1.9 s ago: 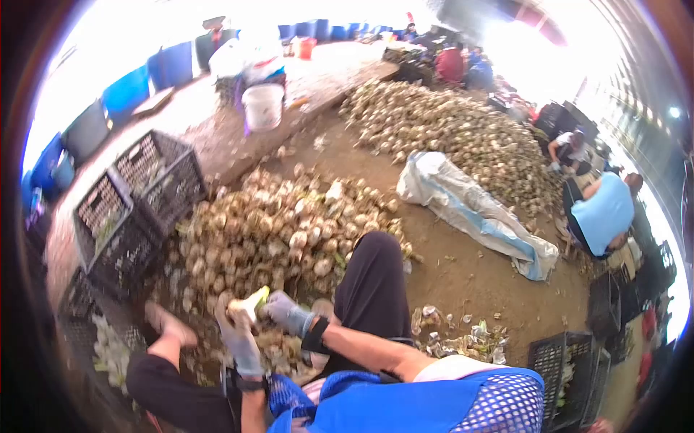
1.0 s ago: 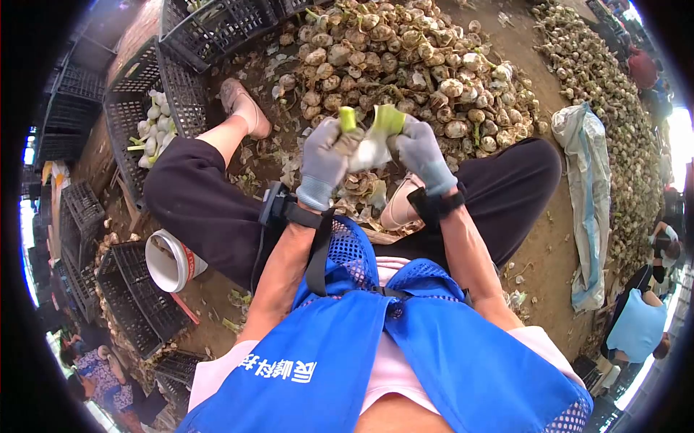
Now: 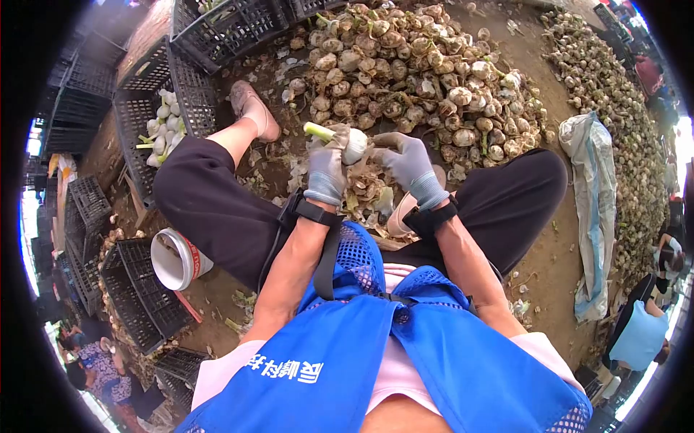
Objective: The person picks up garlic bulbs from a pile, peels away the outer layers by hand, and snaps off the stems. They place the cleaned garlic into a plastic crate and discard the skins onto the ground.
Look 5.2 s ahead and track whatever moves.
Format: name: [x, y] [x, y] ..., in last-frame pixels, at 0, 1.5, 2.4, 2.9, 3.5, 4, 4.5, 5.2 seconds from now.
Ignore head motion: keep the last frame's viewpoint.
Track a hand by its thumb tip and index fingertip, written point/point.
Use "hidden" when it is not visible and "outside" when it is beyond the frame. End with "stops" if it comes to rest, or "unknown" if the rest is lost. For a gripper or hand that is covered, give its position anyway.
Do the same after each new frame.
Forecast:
garlic bulb with stem: [351, 144] [342, 153] [333, 140] [337, 140] [344, 143] [336, 141] [353, 142] [342, 145]
left hand: [343, 129]/[346, 124] [316, 128]/[331, 128] [320, 124]/[330, 123] [321, 121]/[331, 121] [328, 127]/[337, 127] [311, 125]/[326, 125] [339, 128]/[342, 123] [318, 132]/[328, 128]
right hand: [376, 152]/[375, 140] [363, 181]/[366, 174] [355, 129]/[351, 130] [357, 140]/[355, 145] [362, 139]/[358, 144] [370, 158]/[365, 155] [368, 153]/[363, 151] [345, 191]/[346, 191]

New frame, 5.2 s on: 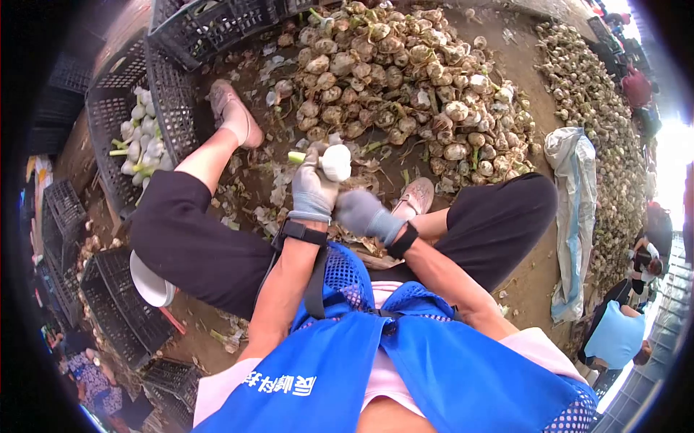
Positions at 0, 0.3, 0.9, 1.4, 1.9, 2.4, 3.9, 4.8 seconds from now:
garlic bulb with stem: [335, 162] [212, 123] hidden hidden hidden hidden hidden hidden
garlic bulb with stem: hidden hidden [355, 152] [369, 161] [374, 173] [360, 181] [375, 181] [375, 169]
left hand: [309, 148]/[320, 144] [195, 134]/[207, 116] [336, 162]/[346, 153] [360, 163]/[363, 147] [355, 165]/[371, 155] [336, 157]/[364, 169] [374, 175]/[360, 168] [328, 156]/[331, 156]
right hand: [338, 212]/[338, 210] [378, 134]/[377, 126] [367, 158]/[365, 137] [397, 159]/[392, 154] [395, 163]/[388, 157] [382, 174]/[374, 166] [391, 170]/[401, 145] [380, 176]/[380, 149]

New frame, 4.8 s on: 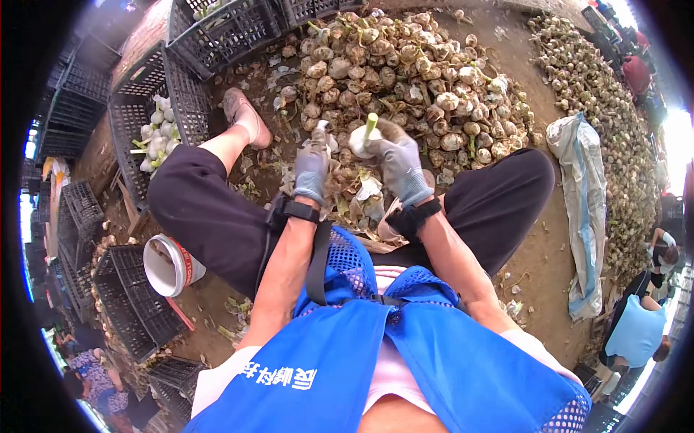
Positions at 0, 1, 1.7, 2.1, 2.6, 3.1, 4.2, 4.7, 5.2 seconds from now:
garlic bulb with stem: [364, 141] [341, 150] [349, 151] [349, 153] [353, 155] [347, 146] [339, 143] stops
left hand: [323, 135]/[327, 138] [329, 135]/[337, 131] [348, 136]/[350, 132] [348, 137]/[352, 133] [361, 146]/[360, 141] [335, 125]/[352, 125] [325, 123]/[338, 117] [304, 119]/[335, 128] [324, 135]/[335, 132]
right hand: [368, 145]/[368, 124] [367, 143]/[359, 140] [372, 152]/[367, 139] [370, 142]/[366, 140] [369, 157]/[363, 139] [363, 146]/[356, 138] [363, 159]/[354, 156] [360, 168]/[351, 160] [356, 162]/[354, 155]

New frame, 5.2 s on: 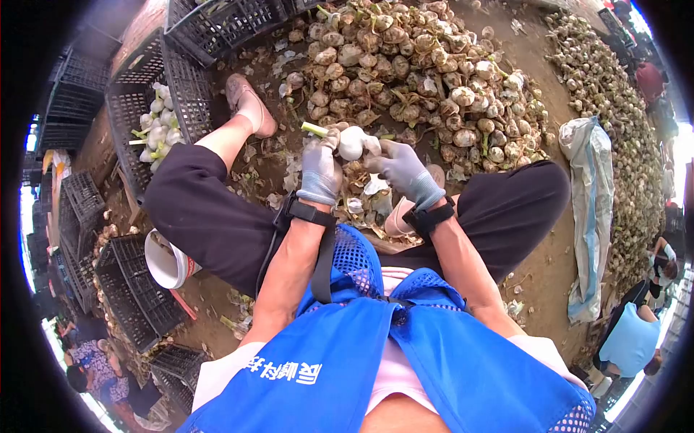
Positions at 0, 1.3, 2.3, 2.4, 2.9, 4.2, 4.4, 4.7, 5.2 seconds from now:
garlic bulb with stem: hidden [386, 115] [370, 142] [371, 143] [371, 154] [396, 173] [387, 166] [359, 152] [394, 170]
left hand: [334, 130]/[346, 126] [338, 129]/[346, 132] [376, 137]/[373, 131] [379, 137]/[372, 127] [352, 134]/[366, 146] [411, 177]/[394, 165] [395, 159]/[383, 153] [354, 136]/[366, 147] [384, 151]/[391, 161]
right hand: [367, 160]/[365, 152] [384, 121]/[380, 115] [404, 139]/[396, 129] [406, 140]/[398, 129] [387, 150]/[381, 140] [411, 188]/[407, 186] [408, 182]/[399, 173] [404, 161]/[399, 131] [426, 124]/[422, 118]

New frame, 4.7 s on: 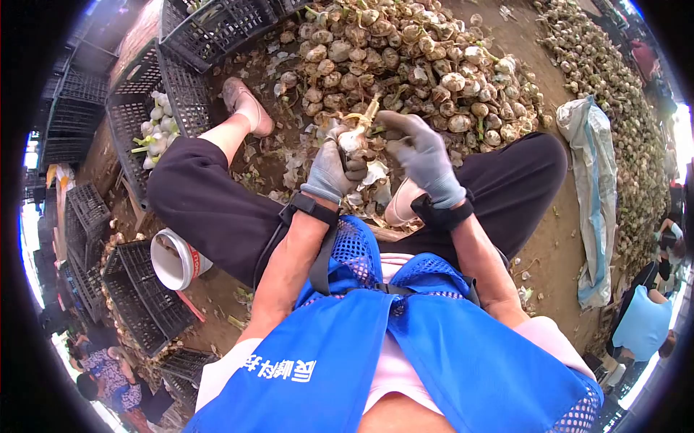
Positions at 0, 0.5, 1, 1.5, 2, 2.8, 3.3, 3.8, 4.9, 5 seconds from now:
garlic bulb with stem: [351, 141] [385, 155] [361, 148] [362, 154] [364, 158] [372, 165] [361, 154] [361, 157] [603, 369] hidden
left hand: [346, 126]/[358, 135] [374, 136]/[382, 146] [340, 122]/[367, 127] [353, 130]/[369, 131] [356, 131]/[374, 132] [377, 139]/[386, 147] [353, 132]/[371, 132] [365, 142]/[374, 135] [341, 130]/[351, 137] [342, 126]/[355, 130]
right hand: [394, 144]/[387, 115] [418, 110]/[413, 105] [389, 133]/[380, 132] [385, 137]/[378, 137] [390, 143]/[379, 141] [404, 131]/[396, 116] [407, 115]/[408, 113] [382, 128]/[375, 127] [598, 372]/[599, 374] [583, 379]/[581, 380]

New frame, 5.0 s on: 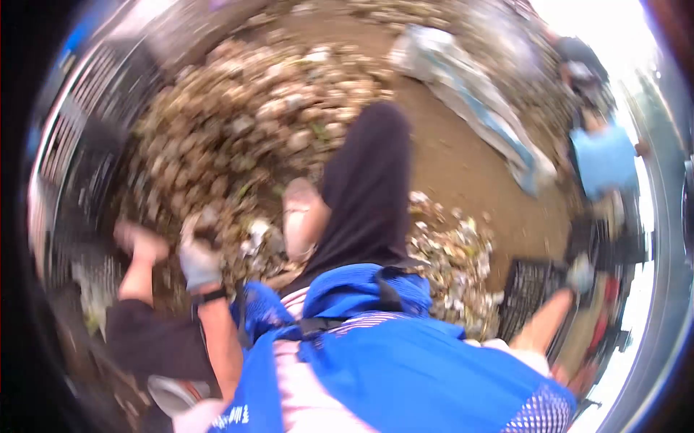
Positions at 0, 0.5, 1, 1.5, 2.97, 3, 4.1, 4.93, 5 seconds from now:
garlic bulb with stem: hidden hidden [224, 222] [203, 238] hidden hidden hidden [201, 220] [199, 221]
heap of garlic skins: [258, 247] [258, 247] [258, 247] [258, 247] hidden hidden [428, 205] hidden hidden
left hand: [192, 219]/[202, 216] [179, 255]/[181, 251] [182, 249]/[186, 247] [188, 229]/[197, 228] [160, 261]/[169, 254] [161, 262]/[170, 255] [170, 225]/[171, 216] [178, 229]/[188, 207] [173, 230]/[184, 204]
right hand: [577, 250]/[577, 251] [220, 177]/[219, 175] [227, 223]/[219, 214] [209, 235]/[185, 220] [289, 245]/[284, 237] [294, 247]/[286, 239] [429, 254]/[427, 252] [464, 209]/[461, 204] [452, 170]/[443, 164]

